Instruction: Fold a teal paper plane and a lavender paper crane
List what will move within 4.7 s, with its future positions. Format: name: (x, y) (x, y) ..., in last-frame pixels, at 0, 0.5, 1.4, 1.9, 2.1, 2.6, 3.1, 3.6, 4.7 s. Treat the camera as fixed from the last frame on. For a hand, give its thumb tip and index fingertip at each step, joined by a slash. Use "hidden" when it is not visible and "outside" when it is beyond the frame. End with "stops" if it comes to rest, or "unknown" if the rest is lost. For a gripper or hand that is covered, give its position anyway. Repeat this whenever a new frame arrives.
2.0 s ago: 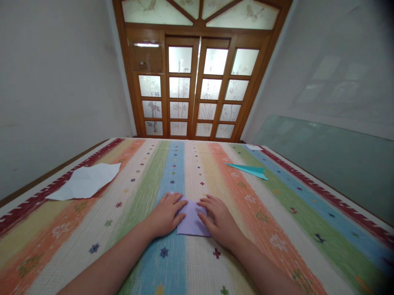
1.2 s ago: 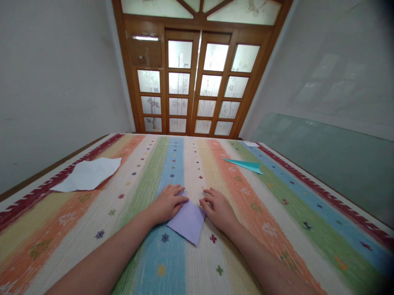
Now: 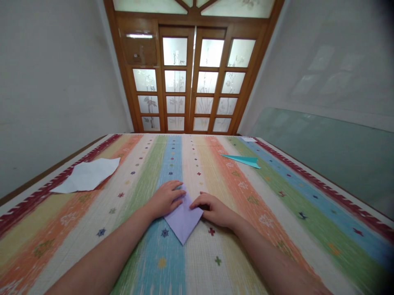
lavender origami paper: (183, 216) (185, 218) (195, 216) (193, 212) (192, 211) (196, 212) stops
left hand: (182, 200)/(187, 194) (184, 204)/(183, 205) (194, 222)/(200, 220) (191, 230)/(194, 231) (192, 235)/(193, 238) (192, 242)/(197, 243) (191, 242)/(201, 240) (183, 244)/(199, 252) (193, 238)/(205, 223)
right hand: (201, 211)/(190, 210) (200, 212)/(187, 210) (207, 217)/(200, 219) (201, 214)/(202, 215) (197, 212)/(199, 213) (199, 210)/(202, 213) (198, 211)/(199, 211) (199, 210)/(199, 210) (206, 218)/(212, 215)

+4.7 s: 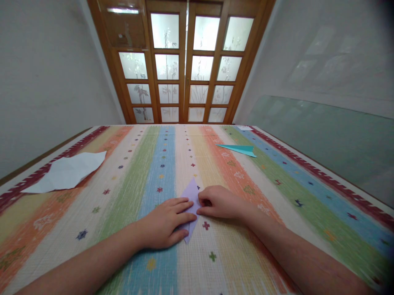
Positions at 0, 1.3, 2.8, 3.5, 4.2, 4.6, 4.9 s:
left hand: (186, 235)/(198, 218) (175, 200)/(179, 191) (184, 209)/(187, 211) (191, 233)/(200, 228) (197, 241)/(211, 236) (175, 200)/(178, 199) (181, 205)/(176, 200)
right hand: (200, 212)/(206, 209) (195, 217)/(195, 215) (194, 216)/(193, 209) (199, 216)/(192, 214) (197, 215)/(191, 214) (196, 216)/(191, 211) (193, 215)/(187, 195)

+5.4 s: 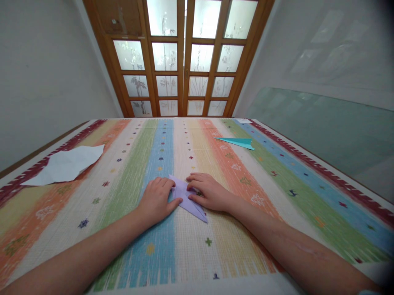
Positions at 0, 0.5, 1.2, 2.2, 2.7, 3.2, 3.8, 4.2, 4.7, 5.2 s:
left hand: (181, 199)/(175, 190) (181, 198)/(175, 187) (180, 199)/(177, 186) (180, 189)/(177, 170) (178, 192)/(184, 188) (173, 189)/(182, 190) (181, 192)/(184, 184) (177, 190)/(181, 190) (180, 188)/(180, 179) (182, 191)/(178, 173)
right hand: (191, 198)/(188, 193) (192, 195)/(187, 184) (190, 194)/(184, 186) (191, 187)/(193, 186) (188, 192)/(189, 189) (196, 191)/(189, 193) (187, 193)/(185, 187) (191, 192)/(187, 192) (187, 190)/(183, 190) (186, 192)/(181, 185)

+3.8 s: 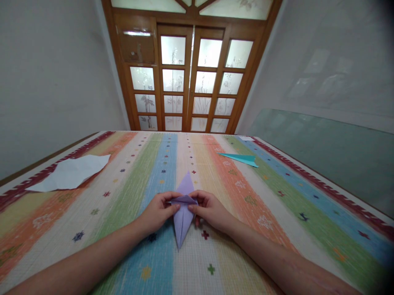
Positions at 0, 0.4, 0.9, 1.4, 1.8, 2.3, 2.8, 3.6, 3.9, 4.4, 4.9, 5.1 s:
left hand: (182, 207)/(185, 199) (178, 205)/(182, 205) (182, 204)/(182, 194) (183, 207)/(179, 187) (186, 209)/(185, 205) (185, 208)/(179, 210) (181, 197)/(178, 206) (177, 197)/(172, 205) (176, 196)/(170, 204) (174, 191)/(169, 200) (179, 197)/(172, 197) (180, 199)/(179, 197)
right hand: (188, 209)/(187, 203) (193, 208)/(188, 208) (189, 205)/(184, 206) (187, 207)/(183, 200) (185, 210)/(182, 211) (187, 208)/(183, 212) (192, 200)/(190, 206) (195, 202)/(201, 207) (194, 201)/(201, 206) (195, 204)/(192, 186) (195, 194)/(192, 199) (195, 193)/(190, 199)

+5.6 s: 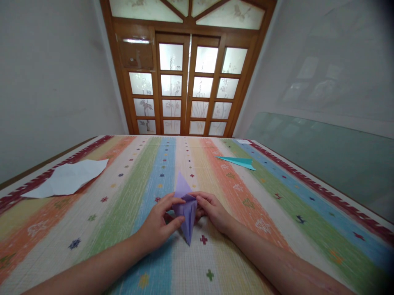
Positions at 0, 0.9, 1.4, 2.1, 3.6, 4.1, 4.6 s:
left hand: (182, 217)/(184, 203) (182, 211)/(181, 201) (179, 212)/(183, 195) (180, 212)/(183, 193) (167, 215)/(182, 194) (168, 216)/(182, 194) (169, 218)/(183, 195)
right hand: (195, 197)/(187, 197) (185, 219)/(185, 195) (187, 215)/(185, 193) (188, 210)/(186, 191) (189, 210)/(192, 203) stops

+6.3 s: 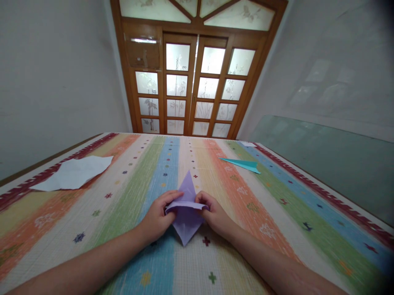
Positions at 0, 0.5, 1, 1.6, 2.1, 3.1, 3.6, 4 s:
lavender origami paper: (186, 208) (189, 209) (185, 210) (189, 207) (188, 206) (183, 215) (182, 214) (188, 196)
left hand: (175, 211)/(185, 194) (171, 198)/(187, 197) (179, 202)/(182, 192) (181, 207)/(181, 207) (184, 211)/(181, 210) (174, 190)/(180, 193) (170, 187)/(177, 189) (169, 188)/(176, 186)
right hand: (194, 208)/(198, 207) (194, 199)/(190, 201) (195, 207)/(188, 204) (190, 213)/(189, 199) (189, 218)/(191, 186) (188, 226)/(183, 191) (189, 225)/(183, 191) (198, 209)/(194, 186)

